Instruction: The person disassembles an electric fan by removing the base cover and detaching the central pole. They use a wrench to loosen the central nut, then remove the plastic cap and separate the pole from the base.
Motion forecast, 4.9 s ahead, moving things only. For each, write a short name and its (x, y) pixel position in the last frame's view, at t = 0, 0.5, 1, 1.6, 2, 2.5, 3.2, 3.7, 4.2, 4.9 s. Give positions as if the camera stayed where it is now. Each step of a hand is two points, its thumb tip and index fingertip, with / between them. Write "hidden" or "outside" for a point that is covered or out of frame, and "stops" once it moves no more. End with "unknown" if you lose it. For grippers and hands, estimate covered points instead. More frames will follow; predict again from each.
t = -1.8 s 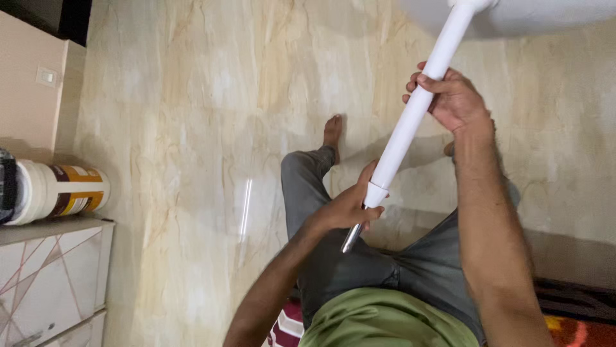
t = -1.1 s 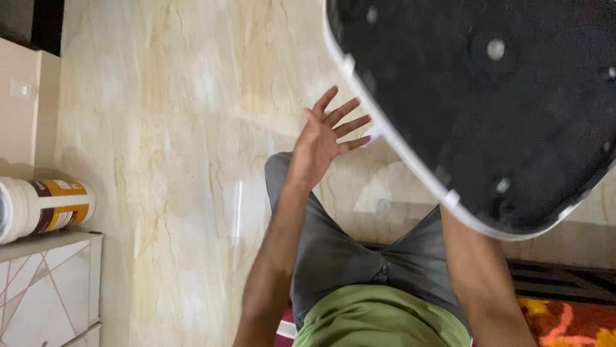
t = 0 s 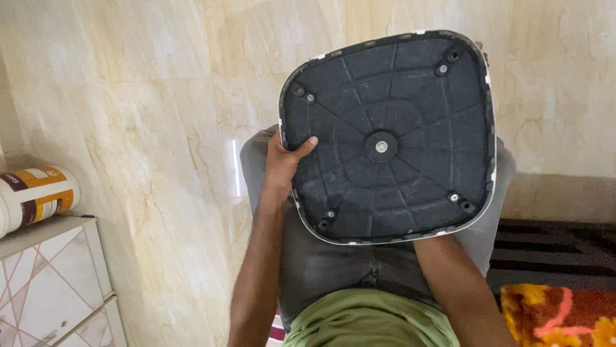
black square fan base with white pole: (385, 141) (382, 141) (372, 139) (382, 140) (379, 140) (373, 131) (376, 130) (376, 132) (379, 121) (369, 135)
left hand: (316, 142)/(308, 126) (318, 137)/(310, 121) (309, 138)/(302, 125) (320, 133)/(311, 115) (317, 129)/(308, 112) (303, 110)/(297, 107) (296, 107)/(297, 109) (284, 116)/(289, 133) (272, 110)/(281, 130) (258, 118)/(272, 132)
right hand: (408, 148)/(401, 132) (413, 145)/(399, 129) (462, 145)/(439, 130) (486, 151)/(477, 143) (478, 157)/(473, 146) (465, 147)/(462, 134) (464, 152)/(469, 144) (468, 155)/(469, 141) (487, 152)/(486, 148) (494, 138)/(483, 145)

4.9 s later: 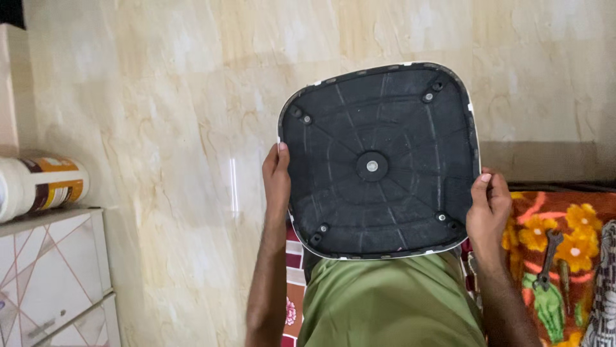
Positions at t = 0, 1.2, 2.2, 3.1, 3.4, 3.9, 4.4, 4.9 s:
smaller rusty open-ended wrench: (548, 260) (548, 260) (548, 260) (548, 260) (548, 260) (548, 260) (548, 260) (560, 265)
left hand: (282, 143)/(292, 154) (292, 130)/(294, 143) (325, 145)/(305, 113) (367, 179)/(369, 146) (365, 182)/(370, 148) (364, 178)/(367, 144) stops
right hand: (483, 173)/(474, 178) (472, 171)/(468, 179) (477, 170)/(472, 192) (497, 173)/(477, 168) (579, 201)/(554, 194) (609, 252)/(611, 246) (538, 253)/(555, 250) (551, 256)/(559, 251)

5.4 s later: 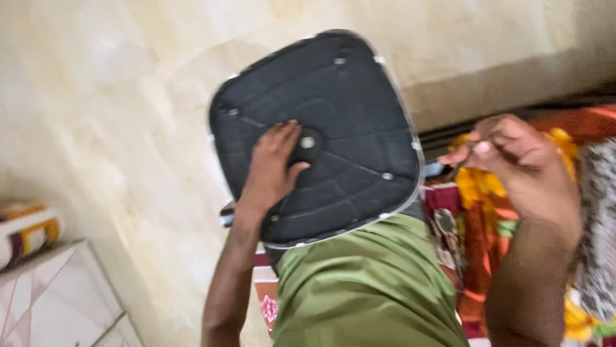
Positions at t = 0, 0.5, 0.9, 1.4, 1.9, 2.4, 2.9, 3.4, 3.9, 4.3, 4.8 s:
smaller rusty open-ended wrench: (476, 149) (340, 138) (336, 137) (334, 142) (360, 111) (473, 163) (522, 194) (500, 143) (317, 174) (304, 192) (297, 194)
larger rusty open-ended wrench: hidden (511, 208) (511, 208) (511, 208) (511, 208) (511, 208) (511, 208) (499, 158) (330, 165) stops
left hand: (306, 165)/(297, 126) (303, 167)/(291, 129) (303, 168)/(292, 132) (302, 167)/(292, 131) (303, 167)/(293, 131) (302, 169)/(293, 133) (303, 166)/(292, 132) (303, 167)/(291, 130) (277, 171)/(295, 139) (276, 170)/(295, 136) (241, 143)/(200, 126)
right hand: (474, 147)/(471, 147) (343, 135)/(339, 133) (339, 133)/(337, 131) (334, 139)/(330, 132) (359, 110)/(356, 105) (472, 154)/(472, 151) (513, 181)/(528, 183) (477, 157)/(480, 153) (314, 183)/(314, 166) (306, 196)/(305, 186) (335, 170)/(332, 162)

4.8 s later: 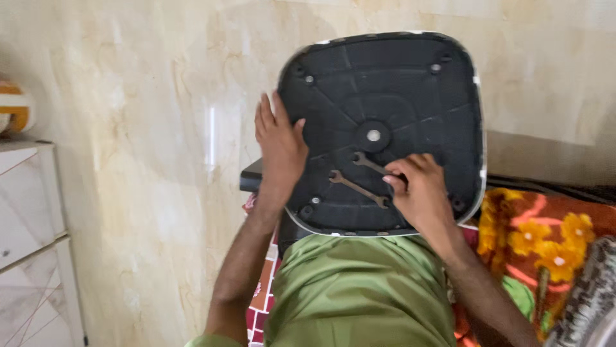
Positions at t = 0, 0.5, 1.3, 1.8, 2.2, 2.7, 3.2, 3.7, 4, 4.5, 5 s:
larger rusty open-ended wrench: (387, 172) (395, 148) (392, 159) (395, 160) (399, 154) (399, 156) (401, 154) (399, 157) (402, 155) (398, 160) (412, 163)
left hand: (301, 121)/(272, 89) (302, 125)/(266, 95) (304, 125)/(268, 94) (308, 125)/(283, 90) (342, 169)/(347, 134) (343, 164)/(346, 132) (342, 163)/(336, 118) (325, 150)/(276, 94) stops
right hand: (388, 179)/(388, 171) (402, 156)/(393, 138) (383, 161)/(387, 148) (382, 163)/(387, 149) (389, 162)/(394, 149) (389, 167)/(396, 143) (415, 192)/(421, 156) (394, 196)/(425, 162) (405, 184)/(424, 162) (404, 187)/(416, 170) (423, 180)/(426, 161)

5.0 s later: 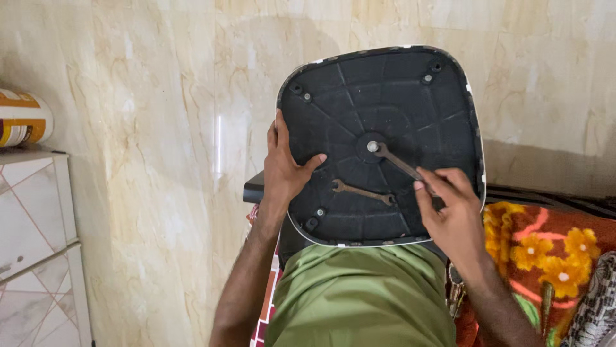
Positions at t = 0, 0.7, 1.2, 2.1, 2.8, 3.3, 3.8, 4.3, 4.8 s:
larger rusty open-ended wrench: (406, 169) (404, 136) (403, 145) (403, 143) (394, 165) (390, 170) (366, 198) (401, 175) (438, 164)
right hand: (418, 184)/(421, 166) (427, 135)/(415, 124) (412, 171)/(414, 143) (430, 161)/(413, 138) (403, 179)/(406, 161) (392, 184)/(395, 173) (374, 212)/(368, 208) (391, 190)/(404, 151) (418, 171)/(414, 167)

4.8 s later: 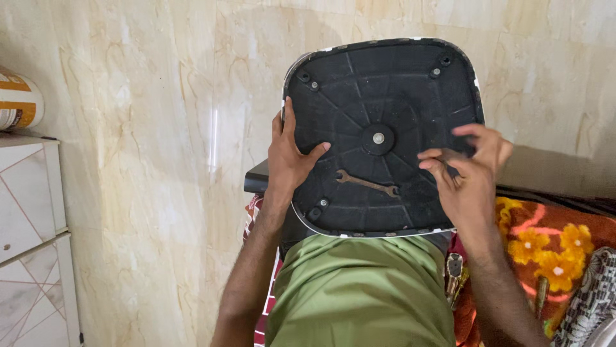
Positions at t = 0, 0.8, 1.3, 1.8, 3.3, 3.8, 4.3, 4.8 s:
larger rusty open-ended wrench: (452, 156) (412, 143) (397, 162) (411, 164) (414, 139) (423, 148) (429, 126) (422, 126)
left hand: (329, 145)/(285, 96) (329, 145)/(285, 96) (330, 145)/(286, 97) (332, 146)/(286, 96) (330, 145)/(286, 96) (332, 147)/(295, 100) (333, 148)/(299, 104) (332, 148)/(300, 103)
right hand: (431, 164)/(428, 159) (412, 141)/(410, 141) (395, 158)/(398, 166) (406, 161)/(409, 160) (411, 147)/(409, 143) (406, 157)/(406, 152) (428, 125)/(437, 118) (423, 122)/(438, 112)

